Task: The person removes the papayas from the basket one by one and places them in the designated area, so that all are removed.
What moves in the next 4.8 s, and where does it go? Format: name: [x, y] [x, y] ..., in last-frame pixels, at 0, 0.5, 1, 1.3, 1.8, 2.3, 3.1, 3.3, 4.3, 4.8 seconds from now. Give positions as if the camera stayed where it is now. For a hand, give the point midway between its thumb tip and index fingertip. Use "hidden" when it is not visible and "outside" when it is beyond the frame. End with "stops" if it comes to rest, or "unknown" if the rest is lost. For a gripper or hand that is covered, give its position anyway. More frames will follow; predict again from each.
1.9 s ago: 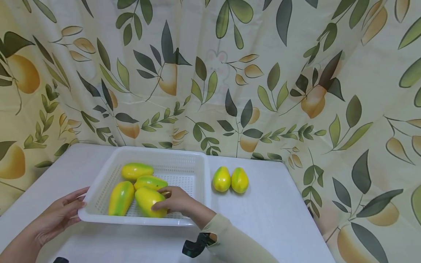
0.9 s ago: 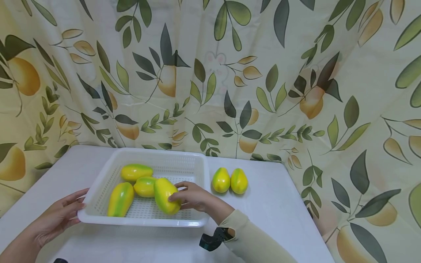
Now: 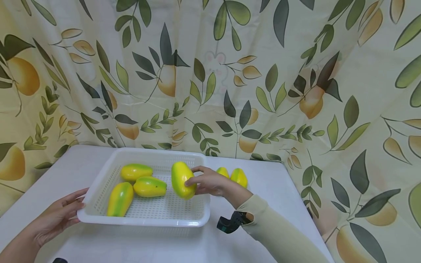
yellow-green papaya: [184, 180] [191, 175] [201, 171] [209, 169] [222, 166] [234, 165] [250, 166] [253, 168] [257, 180] [258, 184]
right hand: [195, 178] [202, 173] [212, 169] [220, 167] [233, 164] [244, 163] [260, 166] [261, 168] [267, 180] [268, 184]

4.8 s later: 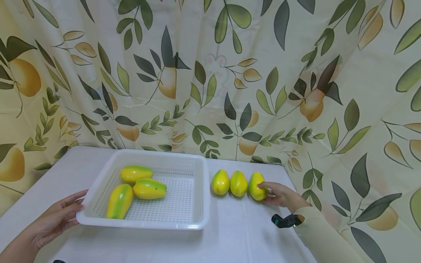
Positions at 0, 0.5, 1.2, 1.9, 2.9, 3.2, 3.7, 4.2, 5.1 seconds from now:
right hand: [269, 187] [269, 188] [270, 182] [244, 165] [171, 170] [163, 175] [157, 181] stops

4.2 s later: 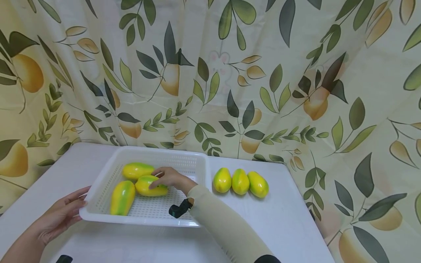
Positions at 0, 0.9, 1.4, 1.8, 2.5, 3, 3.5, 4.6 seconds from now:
yellow-green papaya: [151, 186] [152, 185] [152, 184] [151, 183] [153, 183] [163, 188] [171, 189] [185, 188]
right hand: [158, 182] [158, 180] [159, 177] [160, 177] [165, 176] [175, 179] [182, 180] [198, 179]

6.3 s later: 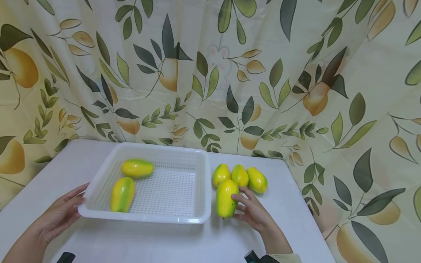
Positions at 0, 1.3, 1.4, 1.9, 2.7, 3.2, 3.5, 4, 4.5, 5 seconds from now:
right hand: [240, 190] [238, 195] [238, 196] [238, 195] [242, 193] [234, 170] [209, 153] [161, 146] [146, 155] [143, 164]

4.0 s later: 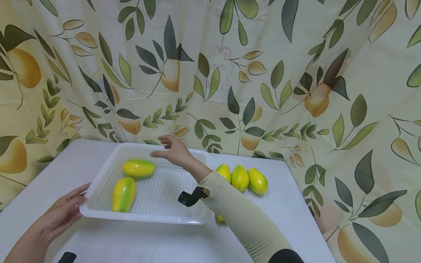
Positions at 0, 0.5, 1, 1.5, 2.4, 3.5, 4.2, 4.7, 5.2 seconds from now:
yellow-green papaya: [139, 169] [139, 169] [136, 168] [136, 168] [138, 168] [144, 175] [152, 179] [154, 180] [158, 183]
right hand: [163, 146] [148, 155] [144, 164] [144, 167] [146, 167] [152, 169] [162, 171] [165, 172] [168, 176]

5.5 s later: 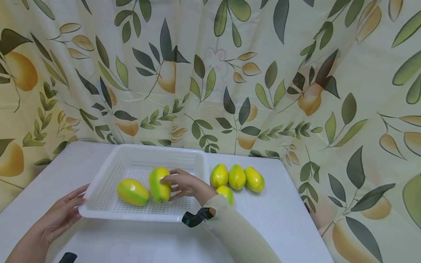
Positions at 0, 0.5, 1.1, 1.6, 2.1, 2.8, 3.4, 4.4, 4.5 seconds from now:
yellow-green papaya: [160, 185] [167, 185] [171, 186] [178, 185] [187, 186] [214, 185] [237, 188] [243, 206] [243, 207]
right hand: [171, 177] [177, 178] [182, 178] [190, 177] [198, 176] [226, 176] [249, 185] [254, 199] [254, 200]

